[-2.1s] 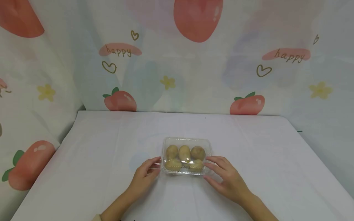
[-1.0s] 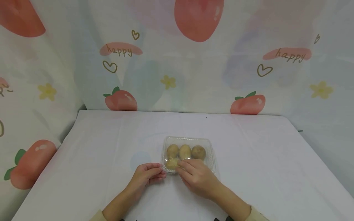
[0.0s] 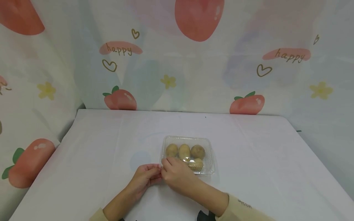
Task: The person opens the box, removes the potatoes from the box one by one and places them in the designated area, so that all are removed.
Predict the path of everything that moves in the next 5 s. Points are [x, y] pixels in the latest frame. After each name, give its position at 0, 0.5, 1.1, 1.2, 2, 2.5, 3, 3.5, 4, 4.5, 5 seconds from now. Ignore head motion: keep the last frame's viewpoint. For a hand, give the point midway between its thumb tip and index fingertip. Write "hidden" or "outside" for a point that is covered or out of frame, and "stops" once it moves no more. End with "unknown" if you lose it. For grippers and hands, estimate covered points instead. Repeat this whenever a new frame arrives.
right hand: [172, 168] [167, 169] [166, 168] [167, 168] [167, 166] [168, 167] [168, 166] [168, 167] [171, 158] [171, 164] [193, 163]

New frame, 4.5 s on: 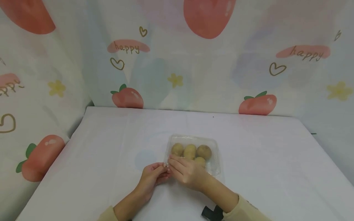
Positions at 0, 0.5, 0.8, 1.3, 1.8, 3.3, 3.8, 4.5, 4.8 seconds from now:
left hand: [174, 166] [174, 168] [174, 168] [170, 164] [203, 183] [216, 175] stops
right hand: [177, 165] [200, 165] [212, 168] [221, 173] [222, 174] [222, 174] [223, 172] [226, 163] [230, 148]

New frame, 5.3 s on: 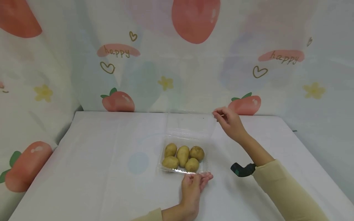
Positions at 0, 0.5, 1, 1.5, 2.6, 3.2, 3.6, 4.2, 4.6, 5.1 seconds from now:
right hand: [220, 116] [213, 106] [211, 113] [210, 121] [201, 150] [201, 153] stops

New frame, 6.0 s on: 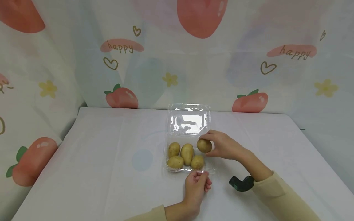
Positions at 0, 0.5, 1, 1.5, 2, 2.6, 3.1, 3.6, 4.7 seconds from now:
round brownish potato: [204, 145] [205, 144] [207, 142] [210, 140] [214, 139] [221, 138] [223, 140] [224, 142] [223, 146]
right hand: [209, 147] [210, 146] [211, 145] [214, 142] [218, 140] [224, 140] [227, 141] [228, 143] [227, 147]

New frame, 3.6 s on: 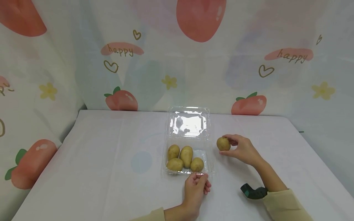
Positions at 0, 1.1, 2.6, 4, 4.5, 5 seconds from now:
round brownish potato: [223, 144] [223, 148] [223, 146] [221, 147] [217, 148] [217, 148]

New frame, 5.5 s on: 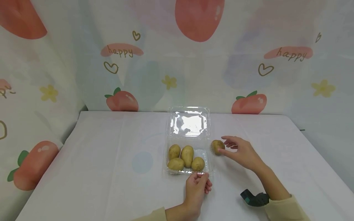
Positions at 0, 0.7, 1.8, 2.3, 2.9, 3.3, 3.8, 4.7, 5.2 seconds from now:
small yellow potato: [198, 164] [198, 164] [198, 164] [198, 164] [197, 163] [196, 162] [196, 162] [196, 160] [199, 154]
right hand: [226, 145] [216, 151] [205, 159] [205, 165] [204, 166] [204, 167] [203, 167] [201, 164] [202, 157]

